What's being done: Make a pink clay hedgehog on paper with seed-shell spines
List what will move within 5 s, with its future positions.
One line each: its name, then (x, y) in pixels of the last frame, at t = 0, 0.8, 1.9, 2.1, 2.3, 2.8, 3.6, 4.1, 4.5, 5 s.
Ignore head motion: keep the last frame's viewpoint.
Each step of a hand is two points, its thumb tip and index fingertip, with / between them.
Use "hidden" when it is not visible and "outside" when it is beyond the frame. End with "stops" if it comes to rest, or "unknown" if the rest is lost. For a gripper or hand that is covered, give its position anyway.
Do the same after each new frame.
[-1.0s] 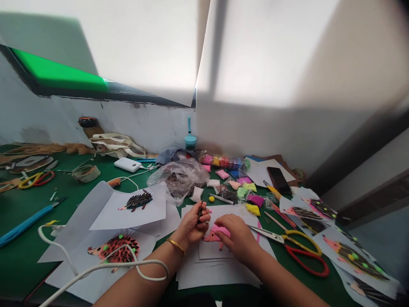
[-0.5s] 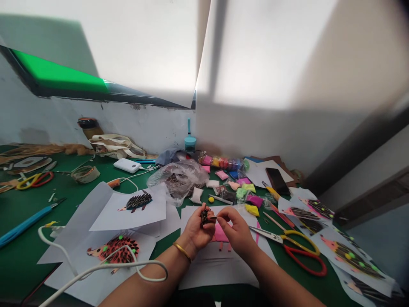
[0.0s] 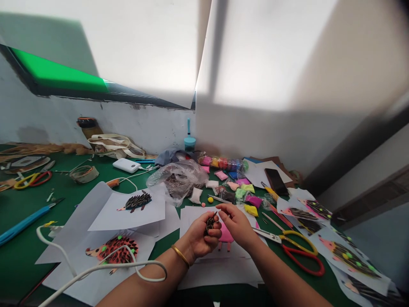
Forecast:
handful of sunflower seed shells: (209, 224) (206, 223) (208, 224) (209, 227) (210, 228) (192, 213) (194, 216) stops
dark seed shell: hidden hidden hidden hidden hidden (222, 220) (213, 228) stops
left hand: (216, 213)/(215, 219) (211, 212)/(210, 215) (210, 208)/(217, 203) (213, 210)/(217, 208) (213, 212)/(217, 213) (196, 202)/(195, 205) (197, 203)/(198, 209) stops
right hand: (221, 212)/(217, 210) (224, 215)/(220, 218) (219, 219)/(215, 218) (216, 220)/(212, 220) (217, 217)/(214, 219) (225, 222)/(223, 221) (217, 227)/(213, 229) stops

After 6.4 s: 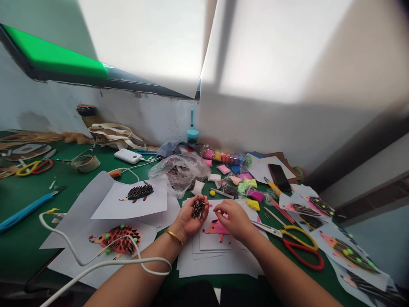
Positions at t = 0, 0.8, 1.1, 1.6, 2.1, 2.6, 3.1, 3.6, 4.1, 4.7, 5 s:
dark seed shell: hidden hidden hidden hidden hidden (217, 207) (217, 216) stops
left hand: (199, 197)/(202, 197) (201, 197)/(211, 194) (201, 197)/(210, 195) (203, 198)/(206, 197) (202, 197)/(210, 194) (198, 197)/(202, 195) (198, 198)/(200, 199) stops
right hand: (218, 212)/(214, 213) (214, 203)/(213, 203) (214, 205)/(212, 205) (205, 208)/(205, 202) (202, 215)/(204, 214) (219, 208)/(218, 209) (222, 215)/(216, 216) (220, 216)/(216, 218) stops

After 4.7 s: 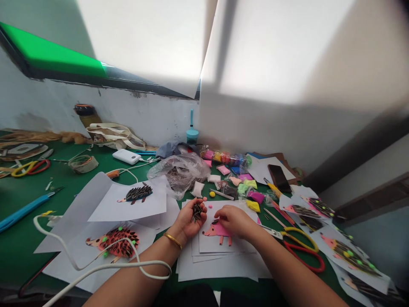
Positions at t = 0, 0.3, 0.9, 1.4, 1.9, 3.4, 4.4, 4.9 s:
dark seed shell: hidden hidden hidden hidden (209, 209) (219, 217) (219, 219) hidden
right hand: (222, 219)/(214, 219) (220, 220)/(214, 221) (221, 221)/(213, 222) (202, 224)/(200, 221) (211, 211)/(209, 212) (222, 215)/(221, 218) (222, 217)/(220, 220) (210, 218)/(208, 218)

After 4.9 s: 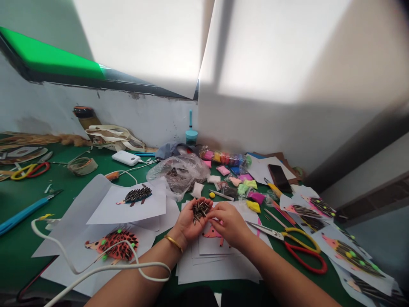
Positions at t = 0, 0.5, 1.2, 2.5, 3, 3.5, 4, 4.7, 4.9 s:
dark seed shell: hidden hidden (225, 222) (216, 226) (216, 226) (216, 226) (216, 226) hidden hidden
right hand: (210, 219)/(207, 219) (202, 217)/(201, 217) (227, 222)/(225, 224) (221, 227)/(217, 229) (219, 227)/(216, 228) (222, 228)/(218, 227) (220, 227)/(217, 229) (206, 221)/(203, 223) (201, 219)/(199, 219)

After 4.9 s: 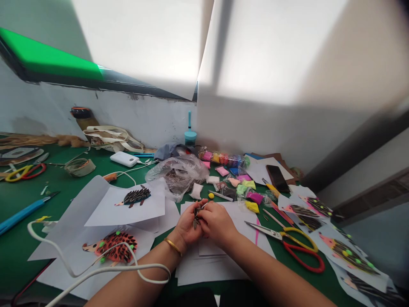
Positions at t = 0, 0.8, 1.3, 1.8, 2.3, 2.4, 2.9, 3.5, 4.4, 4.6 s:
dark seed shell: hidden hidden hidden hidden hidden hidden hidden hidden (210, 214) (221, 224)
right hand: (201, 219)/(199, 220) (224, 230)/(220, 231) (221, 229)/(217, 231) (220, 230)/(217, 231) (221, 229)/(218, 230) (221, 229)/(219, 230) (219, 230)/(217, 231) (221, 229)/(219, 230) (211, 217)/(210, 219) (228, 225)/(222, 226)

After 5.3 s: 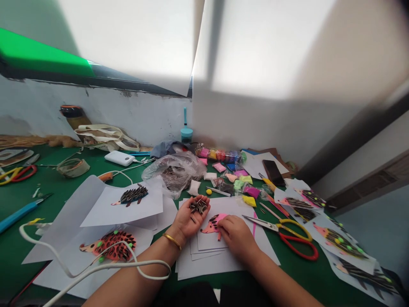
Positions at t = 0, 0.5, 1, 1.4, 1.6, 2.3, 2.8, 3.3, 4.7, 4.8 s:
dark seed shell: hidden hidden hidden hidden hidden hidden (218, 212) (221, 229) stops
left hand: (196, 199)/(199, 196) (196, 199)/(200, 197) (196, 199)/(200, 197) (196, 199)/(200, 197) (196, 199)/(200, 197) (199, 200)/(204, 205) (196, 199)/(201, 196) stops
right hand: (221, 227)/(218, 229) (219, 227)/(216, 228) (221, 228)/(219, 229) (220, 228)/(216, 229) (220, 228)/(216, 229) (197, 210)/(197, 210) (224, 214)/(216, 211) (224, 229)/(222, 232) (223, 231)/(220, 230) (224, 231)/(221, 229)

